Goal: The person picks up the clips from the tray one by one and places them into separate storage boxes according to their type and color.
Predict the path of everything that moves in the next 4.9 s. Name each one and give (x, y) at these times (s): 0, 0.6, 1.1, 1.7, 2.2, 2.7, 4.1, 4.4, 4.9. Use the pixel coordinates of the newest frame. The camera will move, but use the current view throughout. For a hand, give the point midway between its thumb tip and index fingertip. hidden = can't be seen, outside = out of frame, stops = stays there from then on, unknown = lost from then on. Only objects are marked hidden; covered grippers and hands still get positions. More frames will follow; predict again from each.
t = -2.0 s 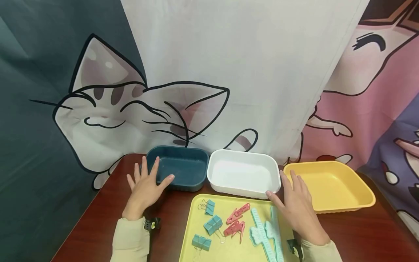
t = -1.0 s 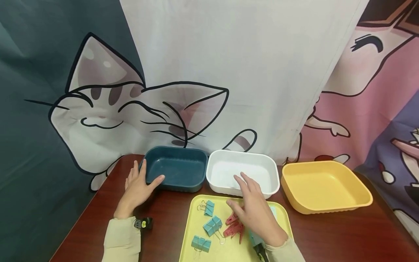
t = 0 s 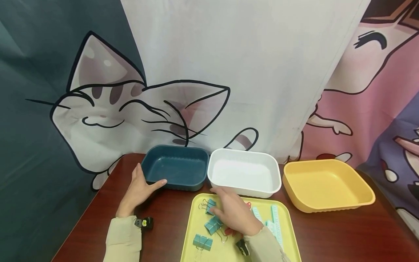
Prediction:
teal binder clip: (211, 207) (211, 207) (210, 206) (210, 206) (209, 205) (209, 202) (200, 189) (198, 185) (198, 180)
right hand: (209, 200) (206, 205) (206, 209) (207, 208) (206, 205) (205, 205) (195, 189) (194, 186) (193, 181)

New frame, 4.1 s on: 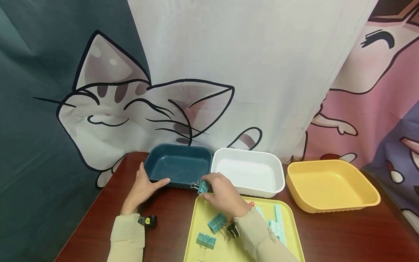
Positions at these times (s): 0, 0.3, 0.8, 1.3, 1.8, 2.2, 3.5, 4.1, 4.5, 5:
teal binder clip: (204, 188) (202, 185) (201, 179) (198, 174) (195, 171) (195, 170) (192, 174) stops
right hand: (199, 187) (197, 185) (197, 180) (193, 175) (190, 171) (191, 170) (190, 174) (191, 175) (196, 178) (195, 178)

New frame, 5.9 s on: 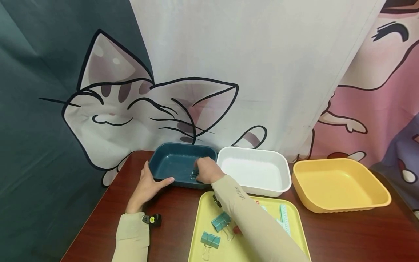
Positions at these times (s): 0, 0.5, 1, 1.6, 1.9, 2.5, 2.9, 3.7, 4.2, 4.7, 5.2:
right hand: (194, 174) (194, 170) (194, 171) (195, 176) (199, 180) (204, 193) (209, 199) (211, 215) (215, 223) (218, 227) (220, 229)

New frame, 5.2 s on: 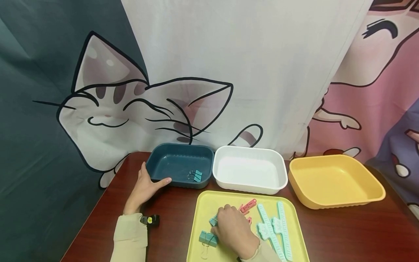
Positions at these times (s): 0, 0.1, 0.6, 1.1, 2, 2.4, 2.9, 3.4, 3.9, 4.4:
teal binder clip: (214, 220) (214, 220) (214, 220) (214, 220) (211, 215) (209, 212) (208, 209) (206, 207) (204, 204) (202, 200)
right hand: (217, 227) (217, 227) (217, 227) (218, 227) (214, 220) (212, 216) (210, 213) (209, 210) (206, 206) (204, 202)

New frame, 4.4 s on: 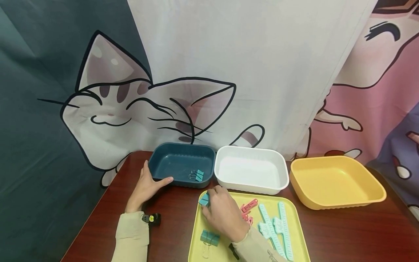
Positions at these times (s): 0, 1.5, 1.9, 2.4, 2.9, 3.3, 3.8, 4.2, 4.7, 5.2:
teal binder clip: (205, 199) (198, 190) (194, 188) (193, 185) (193, 181) (191, 177) (190, 175) (189, 171) (186, 168) (184, 167)
right hand: (206, 202) (199, 190) (195, 187) (193, 185) (192, 180) (191, 177) (189, 175) (188, 171) (186, 169) (184, 167)

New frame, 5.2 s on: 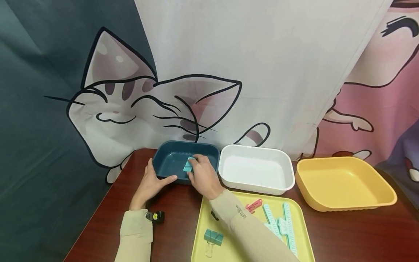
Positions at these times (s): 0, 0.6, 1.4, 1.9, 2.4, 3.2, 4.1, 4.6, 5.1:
teal binder clip: (189, 165) (186, 164) (180, 165) (178, 166) (180, 169) (181, 172) stops
right hand: (188, 166) (185, 165) (179, 166) (176, 166) (179, 169) (181, 173) (180, 169) (180, 163) (178, 168)

